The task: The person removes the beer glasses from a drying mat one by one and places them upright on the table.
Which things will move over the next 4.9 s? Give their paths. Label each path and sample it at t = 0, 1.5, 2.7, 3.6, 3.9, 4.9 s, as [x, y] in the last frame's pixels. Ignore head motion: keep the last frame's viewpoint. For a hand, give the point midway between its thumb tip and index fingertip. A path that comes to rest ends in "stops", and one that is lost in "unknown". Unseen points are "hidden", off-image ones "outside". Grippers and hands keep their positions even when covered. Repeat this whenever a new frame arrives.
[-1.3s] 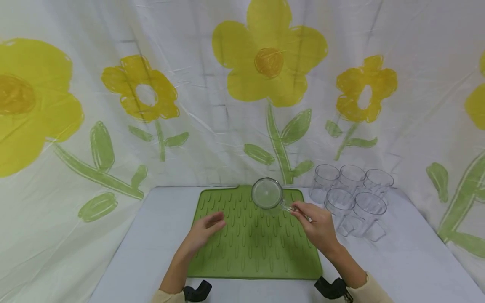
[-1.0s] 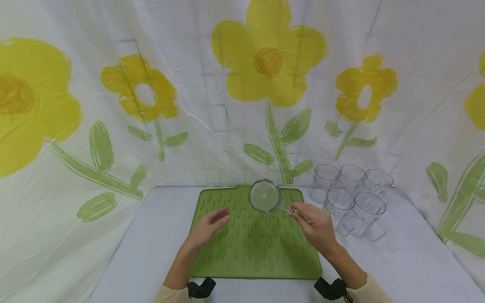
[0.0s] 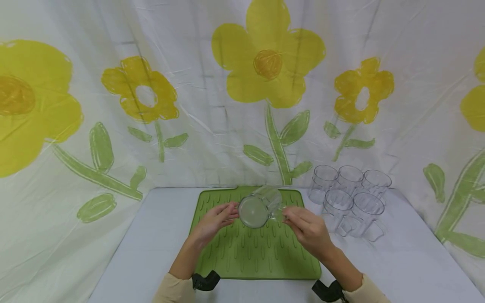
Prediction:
clear beer glass with handle: [260, 207] [252, 217] [250, 216] [249, 212] [250, 212] [253, 217]
left hand: [233, 204] [243, 208] [242, 208] [242, 213] [243, 212] [245, 216]
right hand: [280, 217] [271, 228] [265, 231] [270, 216] [274, 212] [279, 209]

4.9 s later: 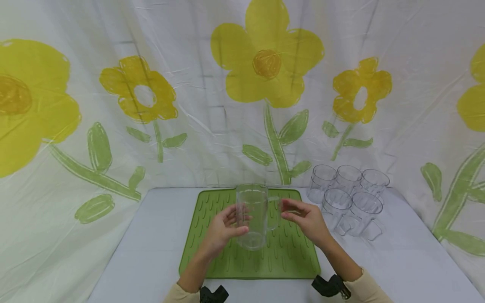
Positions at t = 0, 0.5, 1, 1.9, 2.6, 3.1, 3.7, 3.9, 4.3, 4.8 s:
clear beer glass with handle: [252, 216] [254, 221] [256, 222] [258, 223] [261, 220] [264, 217] [273, 205] [277, 201] [284, 193] [293, 186]
left hand: [245, 216] [247, 220] [249, 223] [249, 223] [252, 223] [253, 220] [252, 220] [251, 220] [247, 222] [239, 223]
right hand: [279, 208] [277, 213] [278, 217] [279, 217] [283, 216] [287, 212] [297, 203] [300, 201] [308, 197] [317, 190]

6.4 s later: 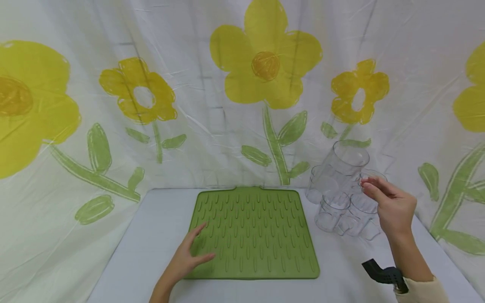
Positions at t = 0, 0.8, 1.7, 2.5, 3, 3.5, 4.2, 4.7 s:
clear beer glass with handle: [341, 170] [368, 169] [405, 180] [417, 197] [404, 211] [393, 218] [387, 221] [388, 222]
left hand: [206, 238] [193, 249] [188, 261] stops
right hand: [364, 180] [394, 181] [431, 194] [442, 214] [427, 228] [416, 236] [406, 237] [406, 236]

